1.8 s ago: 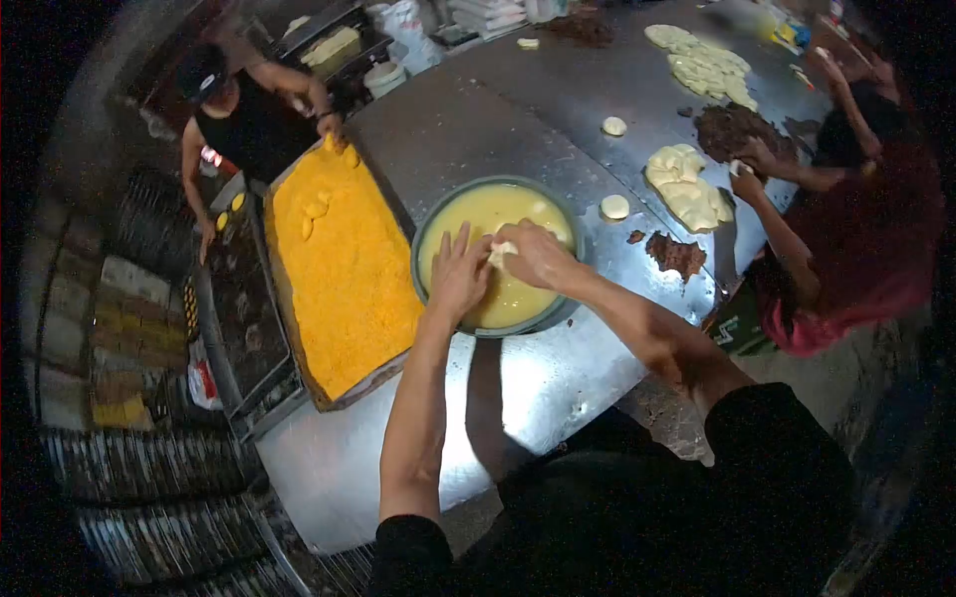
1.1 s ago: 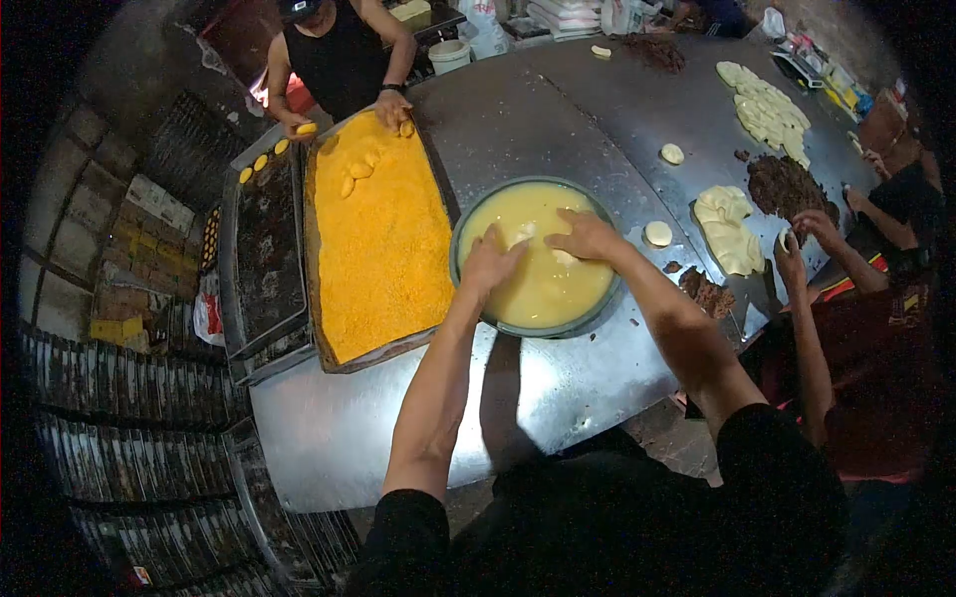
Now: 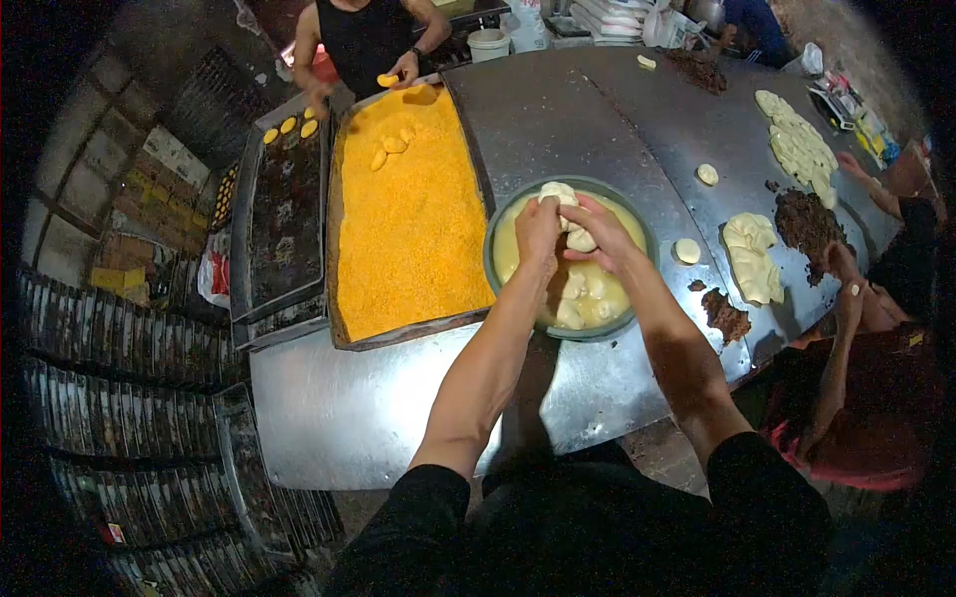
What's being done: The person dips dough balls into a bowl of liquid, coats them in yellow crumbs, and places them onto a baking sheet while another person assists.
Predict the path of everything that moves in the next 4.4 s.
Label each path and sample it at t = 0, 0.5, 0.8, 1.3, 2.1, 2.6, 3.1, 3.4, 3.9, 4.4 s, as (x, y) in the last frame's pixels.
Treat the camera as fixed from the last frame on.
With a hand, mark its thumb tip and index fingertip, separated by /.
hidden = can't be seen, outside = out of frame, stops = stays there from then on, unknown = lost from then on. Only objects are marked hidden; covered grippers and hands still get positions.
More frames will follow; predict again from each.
bunch of white dough balls: (568, 218) (557, 235) (422, 177) (401, 181) stops
bunch of white dough balls: hidden hidden hidden hidden (566, 235) (594, 254) (473, 220) (407, 189) stops
left hand: (552, 200)/(559, 204) (519, 227)/(523, 214) (401, 171)/(408, 166) (538, 222)/(521, 224) (542, 218)/(552, 219) (566, 219)/(576, 221) (418, 192)/(441, 192) (422, 181)/(425, 178) (548, 242)/(539, 246) (551, 220)/(558, 232)
right hand: (565, 209)/(564, 197) (528, 232)/(528, 216) (435, 157)/(444, 143) (579, 230)/(603, 223) (569, 206)/(548, 217) (590, 212)/(575, 218) (441, 182)/(432, 197) (440, 153)/(445, 150) (578, 235)/(591, 225) (569, 226)/(557, 240)

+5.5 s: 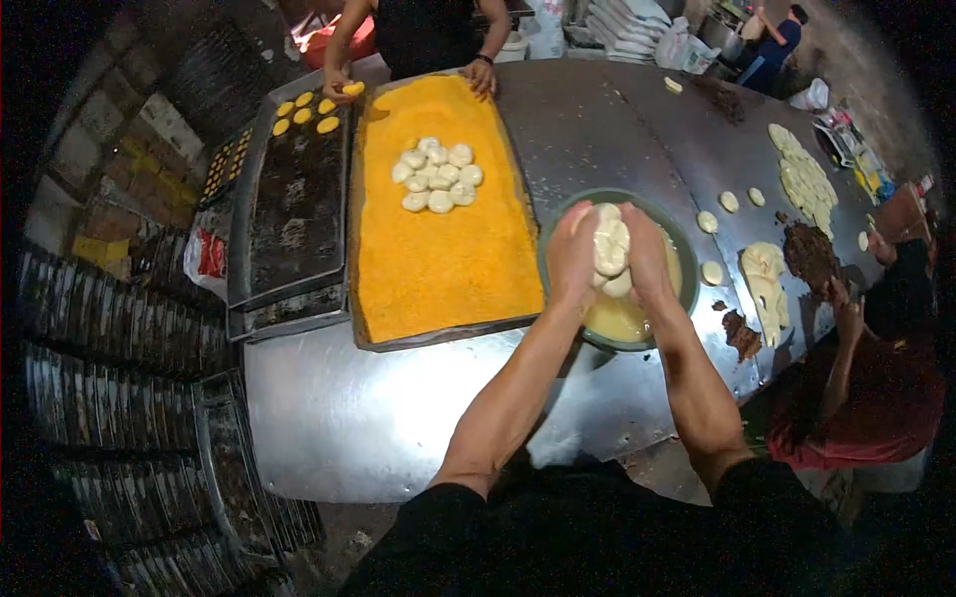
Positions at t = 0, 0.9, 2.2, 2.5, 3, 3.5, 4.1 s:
bunch of white dough balls: (609, 248) (457, 207) stops
bunch of white dough balls: hidden hidden (616, 262) (598, 273) (426, 136) stops
left hand: (590, 214)/(592, 206) (598, 246)/(583, 254) (658, 225)/(654, 233) (632, 223)/(618, 220) (438, 169)/(442, 165) (600, 247)/(597, 247) (616, 266)/(603, 284)
right hand: (630, 205)/(610, 210) (623, 251)/(632, 255) (667, 235)/(641, 234) (641, 234)/(613, 228) (510, 115)/(494, 122) (615, 244)/(613, 245) (612, 273)/(605, 288)

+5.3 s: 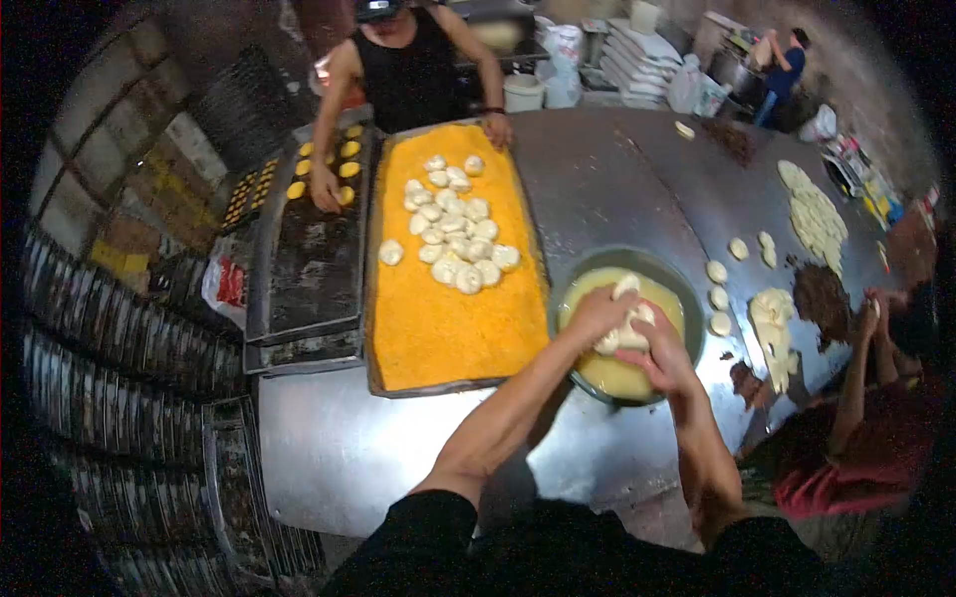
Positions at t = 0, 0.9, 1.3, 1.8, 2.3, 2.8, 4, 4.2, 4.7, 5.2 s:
bunch of white dough balls: (624, 321) (452, 207) (452, 207) hidden hidden hidden hidden hidden hidden hidden
bunch of white dough balls: hidden hidden hidden (616, 363) (639, 349) (539, 283) hidden hidden hidden hidden
left hand: (629, 291)/(623, 295) (607, 322)/(607, 313) (609, 343)/(602, 346) (611, 320)/(612, 340) (625, 316)/(617, 326) (512, 232)/(528, 243) (437, 327)/(445, 332) (425, 271)/(438, 270) (413, 247)/(416, 245) (444, 298)/(434, 291)
right hand: (634, 319)/(633, 300) (618, 313)/(617, 302) (623, 339)/(619, 343) (617, 339)/(606, 351) (643, 346)/(638, 324) (538, 270)/(536, 245) (492, 325)/(496, 323) (463, 264)/(449, 268) (499, 223)/(493, 230) (476, 294)/(482, 292)

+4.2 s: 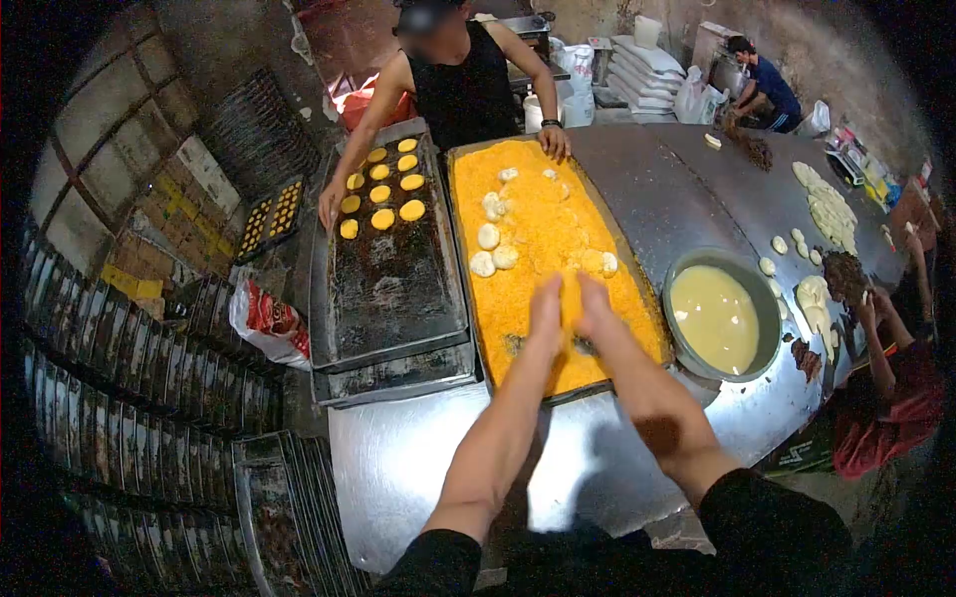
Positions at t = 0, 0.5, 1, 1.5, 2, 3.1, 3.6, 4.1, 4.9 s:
left hand: (554, 275)/(560, 274) (514, 256)/(508, 256) (564, 303)/(544, 299) (577, 358)/(565, 350) (577, 364)/(558, 344) (567, 323)/(533, 323) (493, 260)/(485, 265) (520, 258)/(505, 265) (537, 294)/(535, 293)
right hand: (578, 269)/(561, 274) (600, 230)/(588, 238) (596, 297)/(596, 295) (658, 358)/(651, 360) (647, 354)/(647, 356) (604, 311)/(618, 318) (596, 227)/(594, 231) (597, 241)/(590, 250) (571, 288)/(578, 290)

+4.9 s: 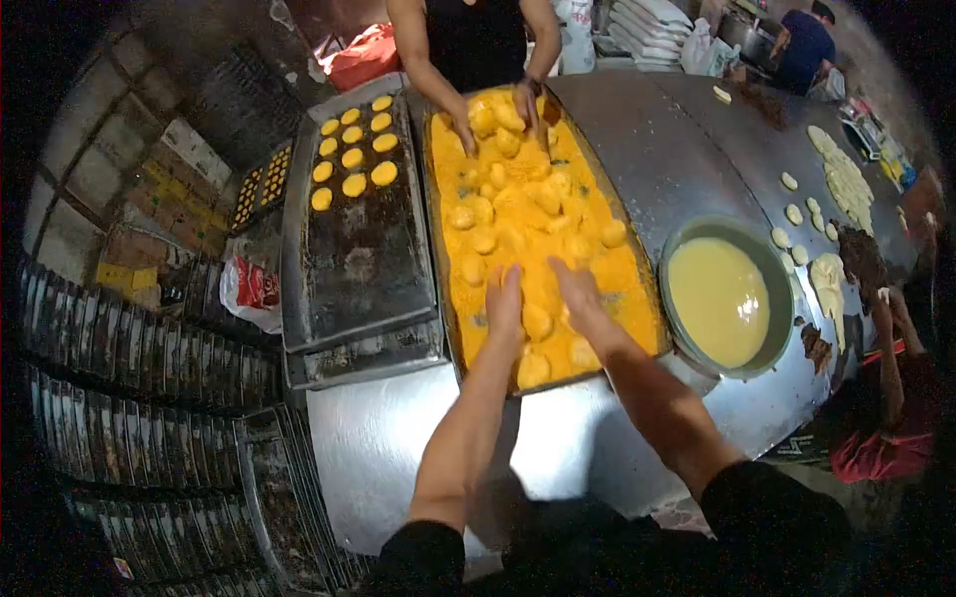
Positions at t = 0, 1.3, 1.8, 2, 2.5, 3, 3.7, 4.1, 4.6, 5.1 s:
left hand: (511, 265)/(512, 262) (484, 216)/(502, 215) (494, 260)/(497, 257) (499, 234)/(519, 233) (511, 247)/(518, 244) (492, 197)/(504, 203) (497, 259)/(505, 262) (518, 250)/(534, 247) (531, 283)/(535, 278) (515, 246)/(506, 239)
right hand: (553, 258)/(563, 258) (568, 185)/(552, 188) (574, 244)/(574, 244) (556, 208)/(535, 214) (570, 240)/(563, 249) (547, 172)/(527, 187) (593, 229)/(580, 236) (563, 242)/(551, 249) (563, 286)/(576, 278) (557, 234)/(558, 227)

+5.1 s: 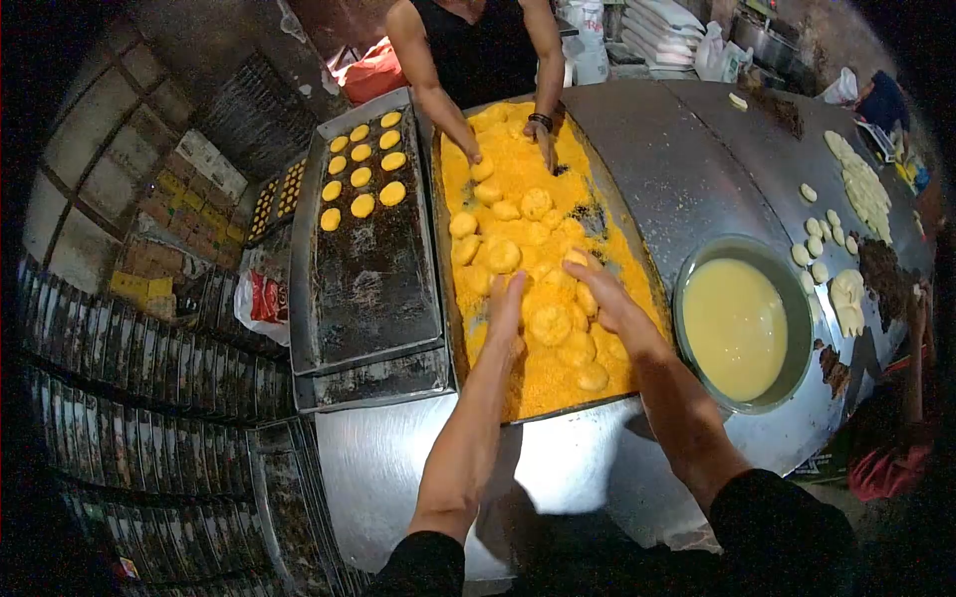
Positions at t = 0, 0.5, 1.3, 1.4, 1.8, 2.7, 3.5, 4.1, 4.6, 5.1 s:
crumb-coated dough ball: hidden hidden hidden hidden hidden hidden (541, 354) (495, 358) (448, 377) (329, 334)
crumb-coated dough ball: hidden hidden hidden hidden hidden hidden hidden (574, 333) (548, 348) (353, 329)
left hand: (524, 274)/(515, 265) (490, 214)/(475, 207) (507, 263)/(513, 261) (513, 253)/(518, 254) (510, 282)/(488, 280) (542, 327)/(533, 305) (544, 354)/(522, 329) (483, 355)/(486, 334) (435, 373)/(440, 353) (328, 331)/(325, 327)
right hand: (566, 262)/(569, 252) (579, 180)/(582, 188) (525, 261)/(532, 255) (537, 249)/(529, 259) (582, 283)/(606, 254) (552, 334)/(555, 294) (601, 327)/(590, 312) (572, 337)/(573, 324) (541, 342)/(541, 330) (361, 329)/(350, 314)

